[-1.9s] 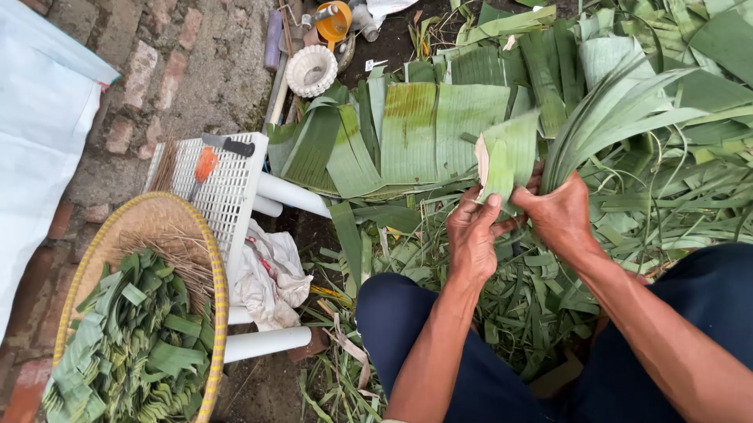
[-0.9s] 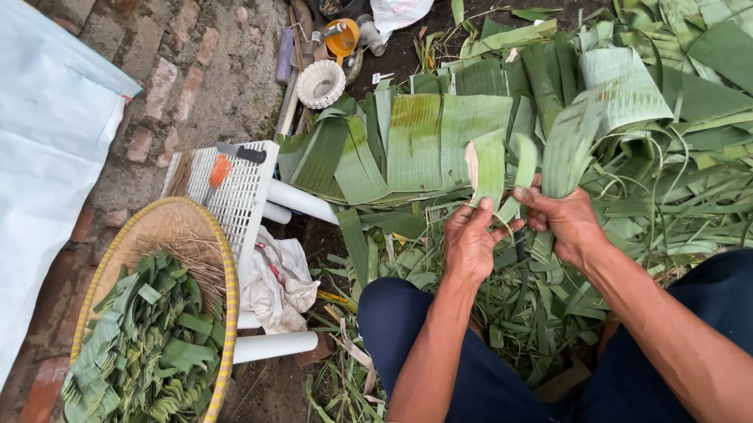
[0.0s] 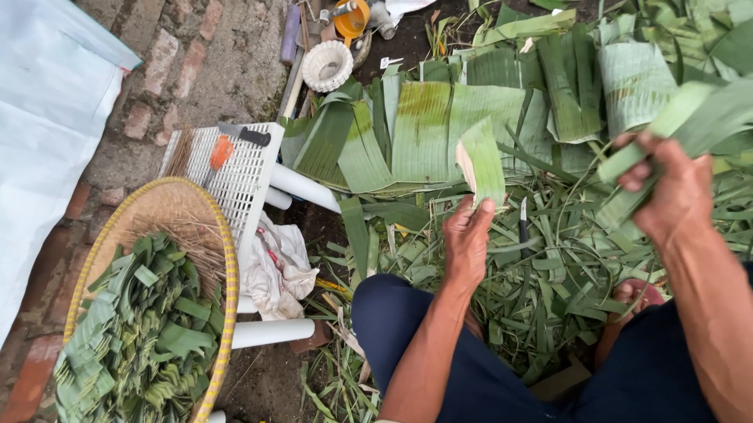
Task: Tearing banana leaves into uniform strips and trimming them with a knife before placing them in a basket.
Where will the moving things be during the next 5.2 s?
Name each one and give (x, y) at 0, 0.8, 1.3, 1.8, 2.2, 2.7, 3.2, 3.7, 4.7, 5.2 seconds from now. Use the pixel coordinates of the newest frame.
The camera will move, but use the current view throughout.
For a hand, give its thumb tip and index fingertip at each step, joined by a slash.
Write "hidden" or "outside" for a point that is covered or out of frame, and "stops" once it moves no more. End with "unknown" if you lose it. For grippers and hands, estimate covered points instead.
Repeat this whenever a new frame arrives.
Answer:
bundle of banana leaf strips: (694, 132) (602, 137) (592, 136) (593, 141) (589, 139) (600, 168) (565, 169) (496, 209) (438, 223) (415, 213)
banana leaf piece with a dry tan edge: (482, 165) (505, 172) (513, 168) (510, 170) (504, 173) (341, 234) (313, 261) (362, 282) stops
left hand: (491, 206)/(496, 190) (514, 215)/(515, 212) (514, 212)/(507, 207) (506, 213)/(502, 210) (502, 218)/(499, 213) (346, 260)/(343, 255) (312, 294)/(310, 289) (428, 254)/(445, 246) (414, 202)/(439, 206) (398, 204)/(418, 200)
right hand: (642, 136)/(648, 126) (534, 199)/(556, 193) (524, 206)/(547, 200) (522, 210)/(545, 209) (524, 209)/(546, 211) (558, 209)/(575, 209) (527, 208)/(545, 210) (481, 252)/(486, 241) (484, 240)/(472, 264) (508, 248)/(524, 249)

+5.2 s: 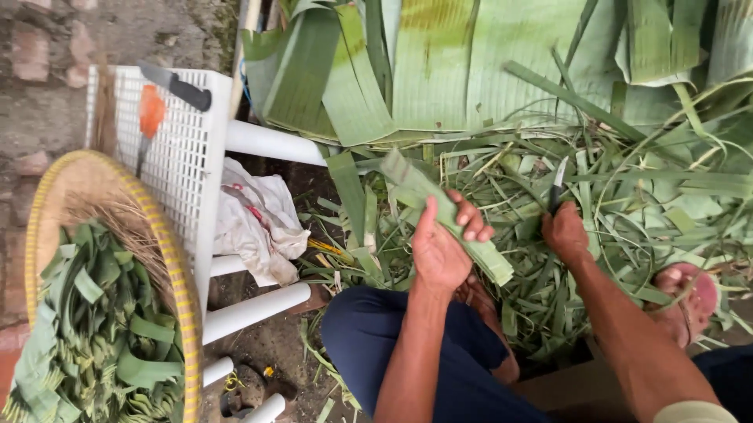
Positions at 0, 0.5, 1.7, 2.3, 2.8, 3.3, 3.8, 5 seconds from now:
bundle of banana leaf strips: (447, 215) (486, 237) outside outside outside outside outside (575, 411)
small black-handled knife: (557, 188) (584, 182) (713, 350) outside outside outside outside outside
left hand: (423, 201)/(452, 197) (459, 225)/(463, 176) outside outside outside outside outside (587, 407)/(594, 349)
right hand: (543, 213)/(562, 215) (599, 209)/(575, 229) (724, 398)/(691, 406) outside outside outside outside outside

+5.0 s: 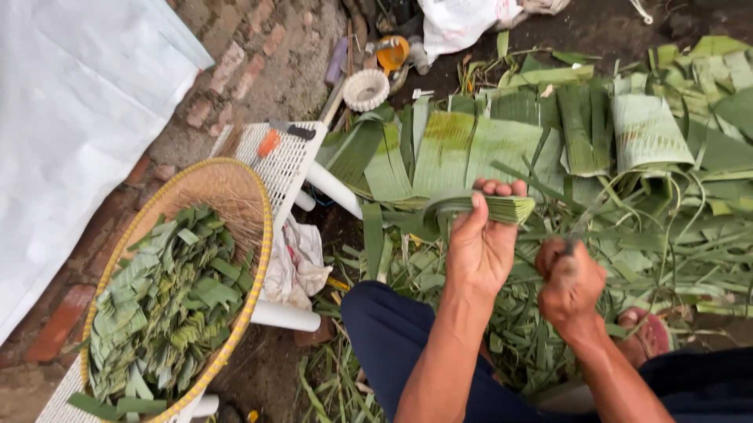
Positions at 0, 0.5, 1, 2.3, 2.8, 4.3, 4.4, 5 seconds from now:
bundle of banana leaf strips: (476, 206) (479, 199) (477, 191) (483, 116) (457, 112) (435, 148) (436, 148) (510, 122)
small black-handled knife: (576, 233) (547, 218) (540, 199) (598, 110) (526, 117) (531, 170) (529, 173) (586, 166)
left hand: (477, 189)/(482, 173) (483, 190)/(489, 175) (480, 190)/(488, 174) (511, 125)/(509, 102) (451, 107)/(456, 95) (451, 154)/(456, 141) (452, 154)/(457, 142) (514, 180)/(517, 178)
right hand: (560, 244)/(541, 263) (552, 243)/(537, 263) (551, 246)/(544, 252) (552, 149)/(575, 159) (529, 133)/(515, 162) (482, 206)/(513, 220) (482, 208)/(511, 222) (540, 192)/(547, 202)

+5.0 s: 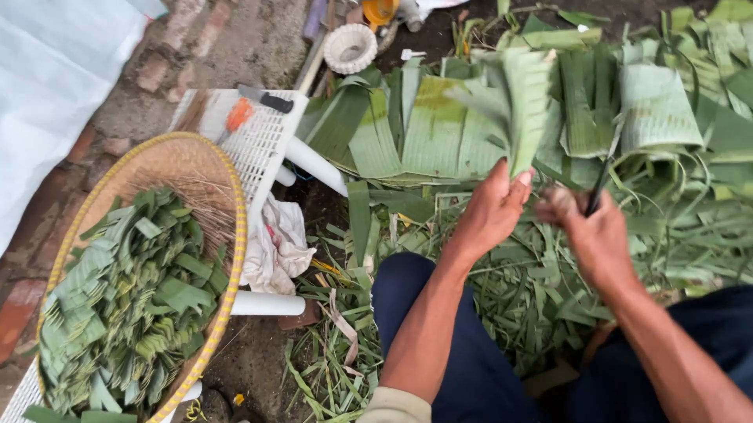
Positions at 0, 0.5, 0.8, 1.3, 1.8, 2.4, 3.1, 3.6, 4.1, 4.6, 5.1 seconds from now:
bundle of banana leaf strips: (524, 118) (627, 161) (502, 156) (495, 162) (488, 141) (493, 155) (496, 175) (494, 180) (511, 153) (516, 197) (490, 211)
small black-handled knife: (605, 170) (667, 172) (616, 178) (521, 210) (588, 185) (597, 190) (558, 249) (550, 230) (593, 207) (587, 223) (564, 235)
left hand: (525, 183)/(527, 180) (576, 218)/(581, 195) (506, 156)/(519, 150) (480, 143)/(488, 140) (497, 142)/(501, 134) (491, 146)/(498, 141) (486, 153)/(493, 151) (484, 154)/(491, 152) (526, 167)/(532, 159) (511, 224)/(520, 222) (485, 234)/(499, 232)
right hand: (552, 197)/(557, 205) (595, 189)/(617, 196) (623, 210)/(600, 227) (552, 228)/(547, 228) (530, 225)/(552, 202) (543, 226)/(564, 213) (549, 237)/(562, 235) (548, 233)/(562, 232) (548, 239)/(578, 246) (591, 242)/(572, 236) (563, 244)/(560, 252)

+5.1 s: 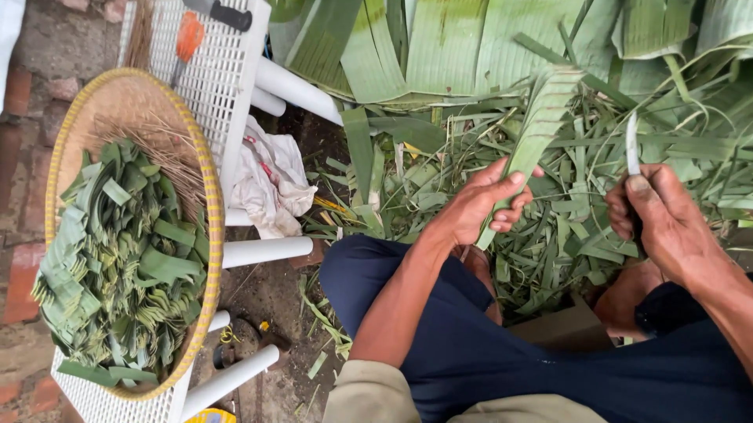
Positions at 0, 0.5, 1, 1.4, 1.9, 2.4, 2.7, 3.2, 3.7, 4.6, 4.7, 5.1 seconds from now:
bundle of banana leaf strips: (529, 147) (557, 170) (568, 173) (565, 174) (571, 178) (583, 177) (604, 181) (618, 184) (619, 180) stops
small black-handled knife: (633, 170) (595, 204) (600, 191) (598, 192) (605, 196) (612, 201) (629, 203) (637, 209) (637, 201) stops
left hand: (522, 180)/(540, 173) (539, 198)/(563, 195) (532, 168)/(570, 194) (551, 199)/(578, 188) (554, 200)/(582, 192) (564, 201)/(591, 197) (581, 205)/(609, 201) (592, 211)/(618, 208) (592, 202)/(621, 205) stops
right hand: (631, 184)/(624, 193) (607, 199)/(581, 183) (609, 185)/(602, 182) (603, 184)/(583, 190) (612, 190)/(618, 197) (617, 194)/(613, 196) (634, 203)/(612, 188) (638, 207)/(617, 199) (639, 201)/(621, 200) (638, 200)/(616, 187) (638, 201)/(612, 177) (637, 198)/(628, 200)

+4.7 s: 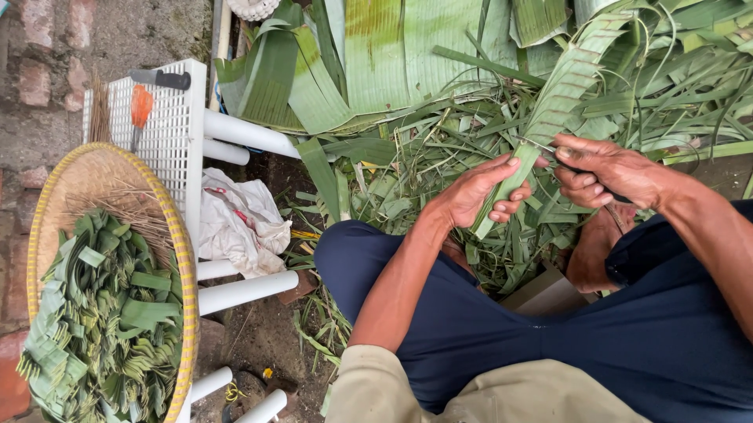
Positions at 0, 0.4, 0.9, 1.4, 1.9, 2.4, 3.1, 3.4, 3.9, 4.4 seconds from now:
bundle of banana leaf strips: (535, 139) (533, 139) (531, 138) (500, 188) (499, 206) (502, 221) (484, 234) (474, 244) (482, 173) (475, 156)
small black-handled knife: (562, 156) (561, 156) (558, 154) (526, 158) (544, 170) (537, 178) (525, 192) (531, 205) (590, 110) (498, 144)
left hand: (517, 162)/(544, 160) (516, 161)/(542, 162) (514, 159)/(538, 158) (470, 133)/(527, 178) (513, 179)/(524, 191) (519, 192)/(528, 205) (502, 213)/(507, 227) (494, 228)/(499, 241) (475, 149)/(491, 157) (464, 136)/(475, 130)
right hand: (564, 156)/(538, 142) (561, 154)/(555, 157) (558, 155)/(546, 157) (558, 176)/(520, 137) (555, 182)/(538, 149) (546, 190)/(549, 201) (539, 201)/(538, 213) (547, 211)/(544, 220) (599, 129)/(598, 141) (482, 177)/(506, 184)

